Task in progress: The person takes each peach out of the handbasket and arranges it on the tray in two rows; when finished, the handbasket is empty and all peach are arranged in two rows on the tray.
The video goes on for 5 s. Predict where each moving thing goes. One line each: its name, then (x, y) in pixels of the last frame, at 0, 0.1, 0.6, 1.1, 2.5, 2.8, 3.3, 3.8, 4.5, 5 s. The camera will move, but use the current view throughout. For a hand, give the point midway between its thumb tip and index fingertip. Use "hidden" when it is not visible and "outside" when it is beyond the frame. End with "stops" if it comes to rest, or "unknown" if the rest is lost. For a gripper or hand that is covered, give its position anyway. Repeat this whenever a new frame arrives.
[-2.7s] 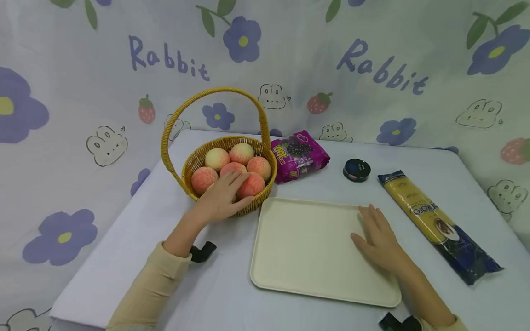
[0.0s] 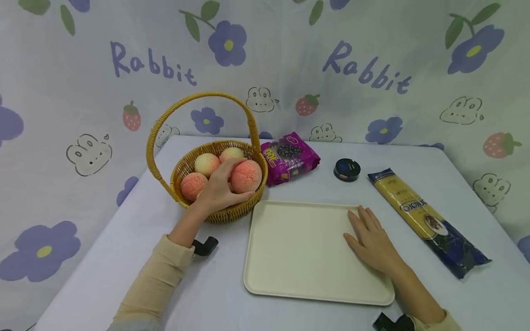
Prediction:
pink and cream peach: (245, 177) (248, 178) (269, 179) (298, 190) (346, 218) stops
left hand: (245, 178) (247, 178) (268, 180) (299, 192) (349, 218) (349, 221) (348, 217) (331, 205) (275, 197) (233, 206)

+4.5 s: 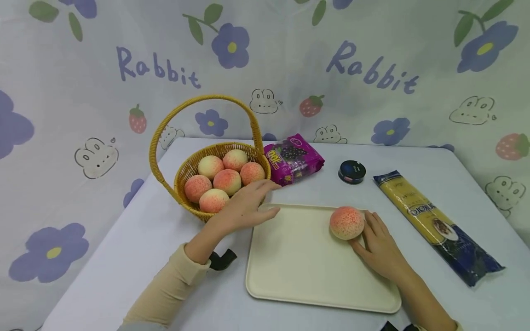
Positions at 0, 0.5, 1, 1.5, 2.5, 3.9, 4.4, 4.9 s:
pink and cream peach: (214, 202) (214, 202) (214, 202) (214, 201) (221, 202) (256, 188) (271, 191) (290, 199)
left hand: (276, 200) (234, 208) (205, 209) (210, 203) (215, 201) (254, 191) (269, 193) (288, 201)

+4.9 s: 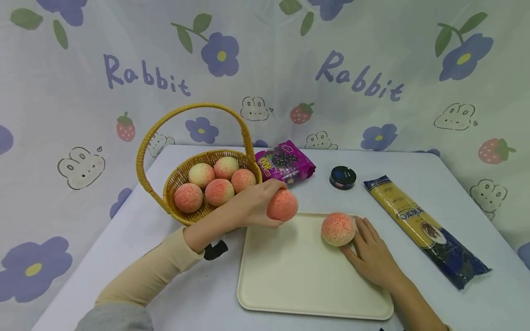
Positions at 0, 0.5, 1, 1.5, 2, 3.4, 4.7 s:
pink and cream peach: (282, 205) (298, 215) (303, 219) (306, 226) (307, 232) stops
left hand: (280, 207) (293, 216) (298, 218) (299, 220) (299, 224) (249, 196) (220, 190)

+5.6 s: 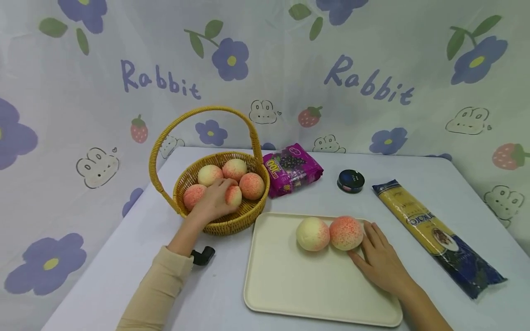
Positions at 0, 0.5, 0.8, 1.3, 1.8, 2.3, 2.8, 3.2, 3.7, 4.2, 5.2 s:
pink and cream peach: (229, 195) (229, 187) (228, 184) (233, 180) (248, 189) (268, 204) (283, 219) (283, 223) (282, 226) (279, 225) (274, 222)
left hand: (230, 196) (230, 187) (228, 182) (235, 180) (251, 190) (273, 210) (286, 226) (286, 232) (291, 236) (293, 232) (276, 218)

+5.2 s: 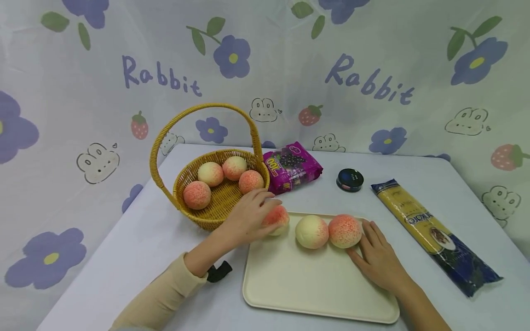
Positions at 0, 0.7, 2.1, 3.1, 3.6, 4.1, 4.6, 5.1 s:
pink and cream peach: (197, 195) (197, 195) (210, 197) (214, 198) (219, 190) (242, 204) (261, 237) (263, 252)
left hand: (276, 215) (244, 199) (212, 194) (217, 197) (222, 189) (247, 208) (267, 246) (267, 262)

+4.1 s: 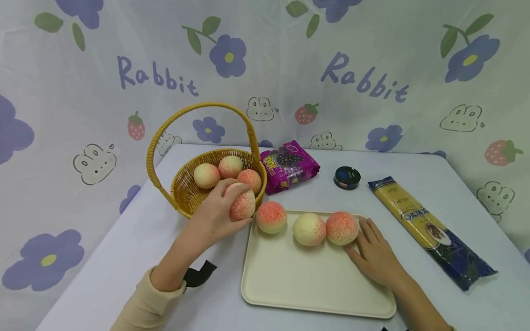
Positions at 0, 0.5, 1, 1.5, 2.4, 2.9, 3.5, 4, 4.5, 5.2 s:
pink and cream peach: (239, 202) (258, 235) (261, 251) (262, 260) stops
left hand: (244, 207) (264, 244) (265, 260) (266, 268) (269, 239) (255, 195) (249, 181) (252, 184) (253, 189) (249, 190)

